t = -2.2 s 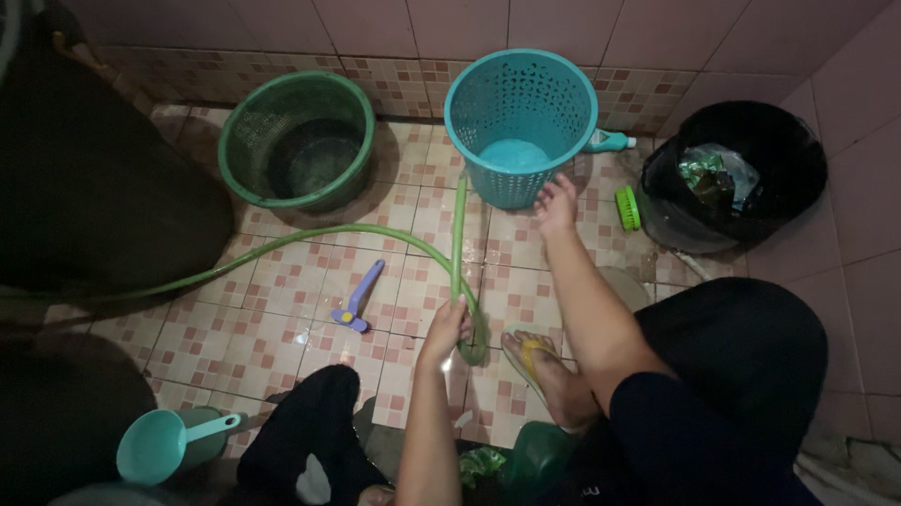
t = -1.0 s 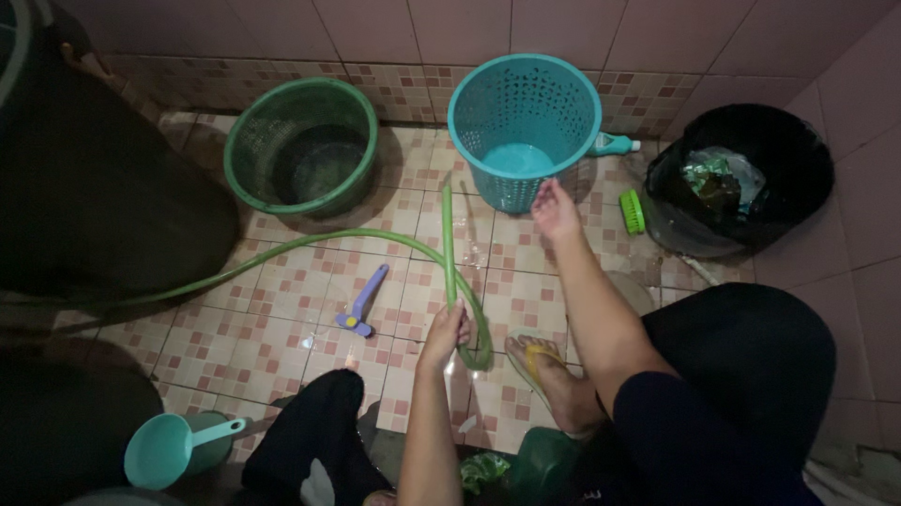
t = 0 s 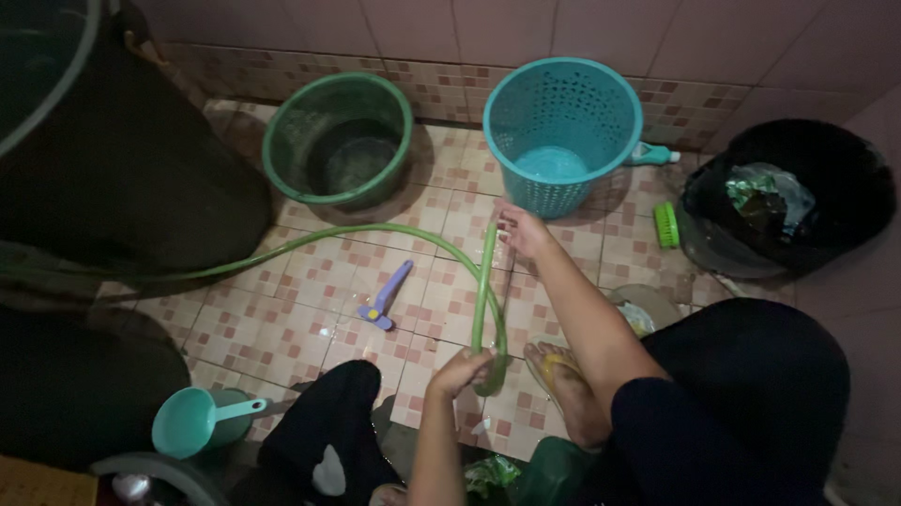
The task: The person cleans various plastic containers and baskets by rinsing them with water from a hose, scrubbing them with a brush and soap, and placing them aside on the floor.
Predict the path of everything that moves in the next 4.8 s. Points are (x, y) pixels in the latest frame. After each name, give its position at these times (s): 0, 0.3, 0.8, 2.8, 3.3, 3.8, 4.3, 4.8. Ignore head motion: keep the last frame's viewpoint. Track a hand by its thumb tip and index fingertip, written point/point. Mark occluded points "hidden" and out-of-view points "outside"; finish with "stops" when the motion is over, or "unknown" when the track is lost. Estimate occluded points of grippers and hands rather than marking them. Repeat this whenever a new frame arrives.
green water hose: (445, 246) (439, 242) (438, 244) (450, 249) (481, 270) (447, 250) (423, 245) (411, 242)
round translucent soap tub: (643, 312) (643, 312) (643, 312) (643, 312) (643, 312) (628, 318) (524, 264) (515, 259)
left hand: (494, 351)/(483, 365) (487, 354)/(478, 367) (491, 345)/(484, 357) (492, 307)/(495, 299) (547, 310)/(544, 298) (487, 310)/(479, 307) (442, 327)/(435, 321) (407, 365)/(405, 365)
right hand: (504, 206)/(496, 202) (484, 212)/(475, 209) (470, 229)/(476, 237) (477, 246)/(480, 236) (566, 223)/(568, 241) (644, 301)/(640, 294) (560, 264)/(566, 270) (502, 273)/(498, 262)

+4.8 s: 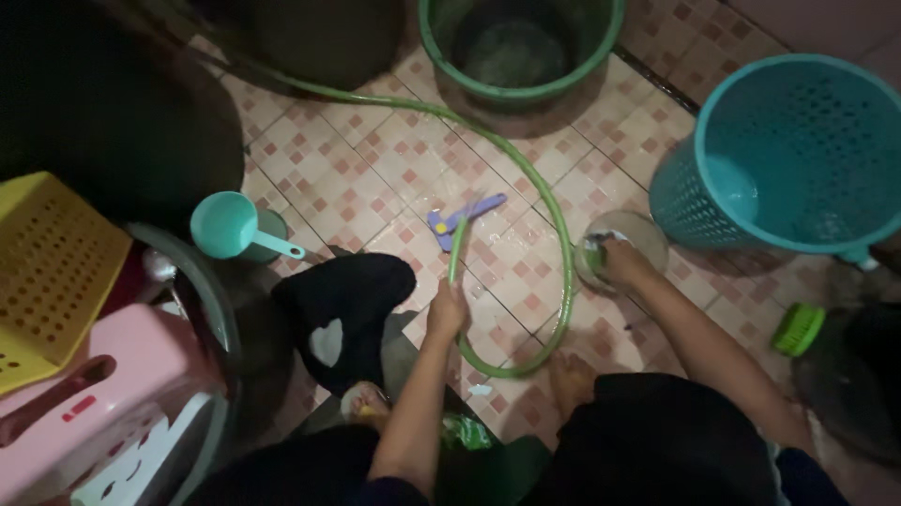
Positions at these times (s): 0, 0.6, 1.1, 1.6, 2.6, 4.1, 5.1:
small green scouring sponge: (595, 257) hidden hidden hidden (622, 218) hidden (555, 189)
clear rectangular plastic lid: hidden hidden (409, 181) (424, 162) (505, 215) (579, 271) (555, 248)
left hand: (456, 286)/(452, 283) (421, 227)/(407, 227) (421, 198)/(394, 197) (439, 198)/(440, 187) (473, 222)/(469, 220) (541, 263)/(531, 231) (519, 252)/(511, 218)
right hand: (600, 258)/(601, 245) (595, 248)/(596, 237) (593, 263)/(594, 263) (598, 265)/(598, 266) (599, 223)/(604, 210) (562, 219)/(568, 218) (555, 209)/(554, 197)

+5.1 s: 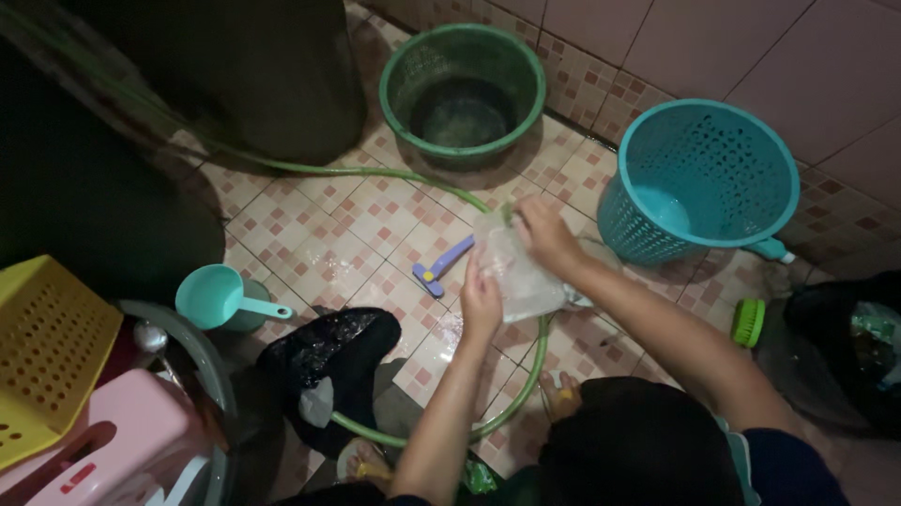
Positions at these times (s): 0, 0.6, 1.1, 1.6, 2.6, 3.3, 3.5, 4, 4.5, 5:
small green scouring sponge: (508, 215) (480, 283) (489, 260) (493, 215) (490, 255) (488, 290) hidden hidden hidden hidden
clear rectangular plastic lid: (518, 270) (468, 250) (452, 246) (503, 267) (503, 270) (479, 277) (474, 279) (488, 288) (492, 284) (481, 281)
left hand: (487, 278)/(476, 249) (453, 271)/(442, 243) (438, 267)/(420, 239) (469, 276)/(456, 247) (466, 272)/(465, 250) (458, 271)/(476, 250) (445, 276)/(477, 248) (450, 277)/(480, 252) (452, 271)/(481, 246) (443, 268)/(475, 247)
right hand: (511, 233)/(508, 223) (497, 289)/(493, 276) (495, 286)/(484, 274) (504, 236)/(505, 228) (512, 268)/(501, 255) (486, 294)/(485, 281) (491, 322)/(482, 311) (507, 267)/(506, 264) (507, 257)/(507, 249) (490, 274)/(491, 268)

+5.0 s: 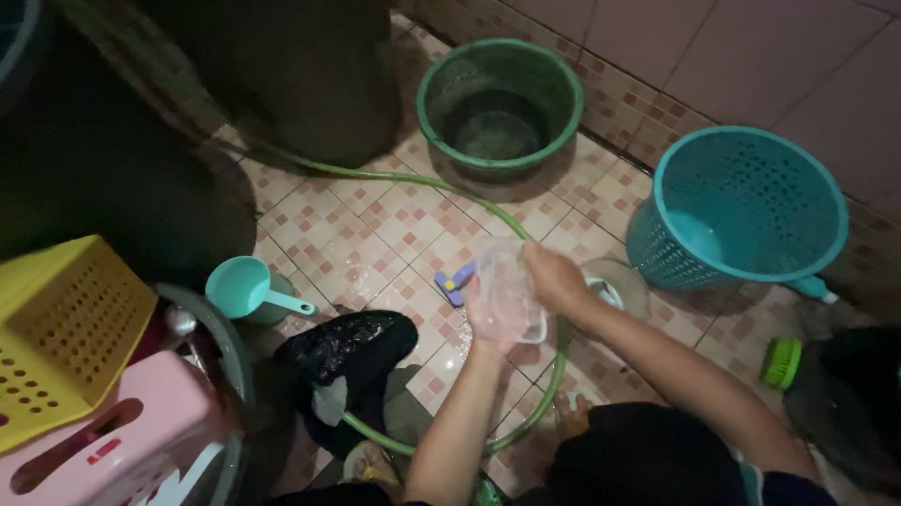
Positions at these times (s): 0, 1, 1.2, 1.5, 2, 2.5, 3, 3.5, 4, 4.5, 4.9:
green water hose: (512, 224) (512, 224) (512, 224) (512, 224) (512, 224) (423, 236) (416, 290) (551, 361) (665, 356) (665, 358) (684, 374)
clear rectangular plastic lid: (508, 290) (525, 302) (527, 300) (514, 292) (397, 300) (343, 308) (343, 252) (467, 285) (489, 282) (481, 273) (488, 267)
left hand: (471, 274)/(504, 256) (495, 283)/(533, 276) (493, 280)/(526, 269) (478, 278)/(510, 256) (361, 299)/(400, 274) (330, 308)/(344, 292) (342, 266)/(333, 253) (456, 283)/(452, 268) (468, 284)/(463, 265) (500, 317)/(513, 300) (505, 319)/(519, 297)
right hand: (518, 283)/(519, 278) (514, 268)/(513, 259) (521, 262)/(523, 256) (551, 278)/(556, 268) (557, 310)/(554, 292) (386, 428)/(391, 407) (445, 285)/(433, 259) (505, 298)/(480, 277) (530, 305)/(502, 280) (550, 302)/(523, 292) (550, 318)/(524, 297)

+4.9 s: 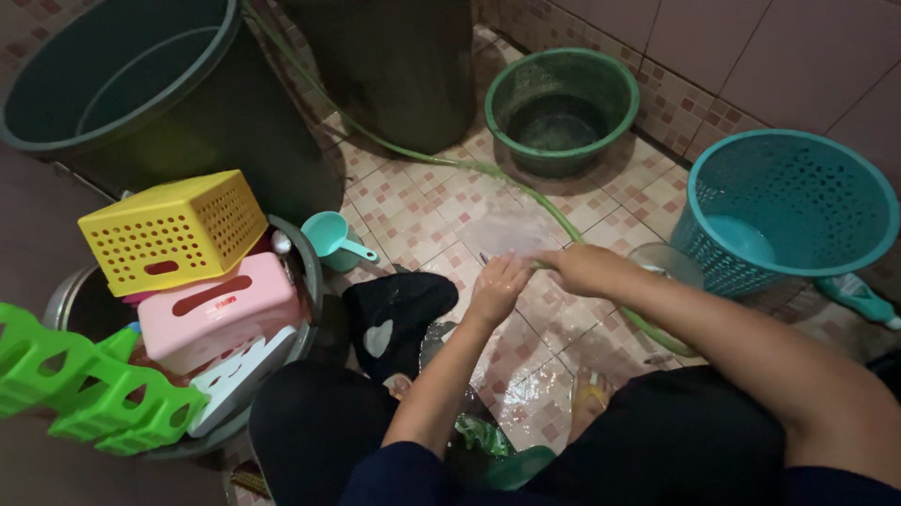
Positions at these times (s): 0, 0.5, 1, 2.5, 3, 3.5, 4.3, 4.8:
green water hose: (560, 216) (557, 219) (558, 217) (556, 217) (557, 218) (560, 216) (555, 222) (525, 199)
clear rectangular plastic lid: (508, 235) (503, 241) (510, 244) (513, 228) (509, 243) (504, 236) (513, 253) (336, 265)
left hand: (516, 281)/(531, 264) (535, 275)/(543, 261) (538, 283)/(552, 268) (539, 281)/(548, 270) (539, 278)/(546, 271) (507, 257)/(517, 239) (480, 235)/(484, 227) (317, 212)/(307, 208)
right hand: (551, 278)/(532, 260) (560, 263)/(539, 245) (551, 263)/(536, 239) (556, 253)/(545, 233) (547, 262)/(531, 240) (553, 268)/(535, 247) (565, 266)/(544, 247) (527, 256)/(512, 234)

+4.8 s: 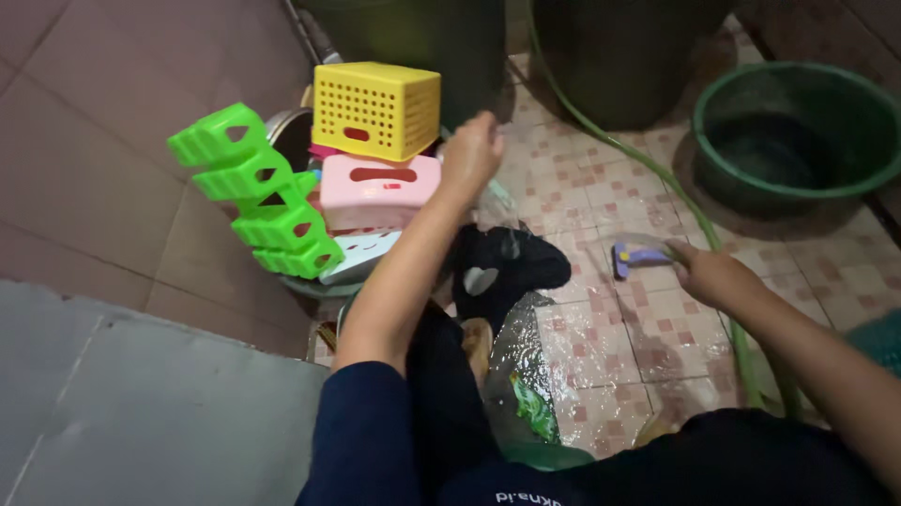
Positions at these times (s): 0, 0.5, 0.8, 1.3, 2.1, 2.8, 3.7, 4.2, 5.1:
green water hose: (697, 214) (689, 208) (699, 212) (727, 245) (741, 296) (733, 309) (732, 323) (742, 263) (731, 246)
clear rectangular plastic lid: (493, 194) (445, 166) (452, 167) hidden hidden hidden hidden hidden hidden
left hand: (501, 137)/(494, 129) (437, 145)/(434, 139) (448, 150)/(440, 139) (673, 336)/(669, 300) (694, 336)/(696, 322) (677, 324)/(674, 323) (667, 306)/(662, 294) (666, 307)/(664, 298) (631, 222)/(612, 204)
right hand: (678, 269)/(670, 242) (676, 267)/(669, 241) (680, 271)/(673, 243) (680, 244)/(688, 230) (726, 234)/(717, 247) (714, 243)/(697, 253) (707, 243)/(694, 244) (687, 260)/(675, 260) (633, 300)/(639, 301)

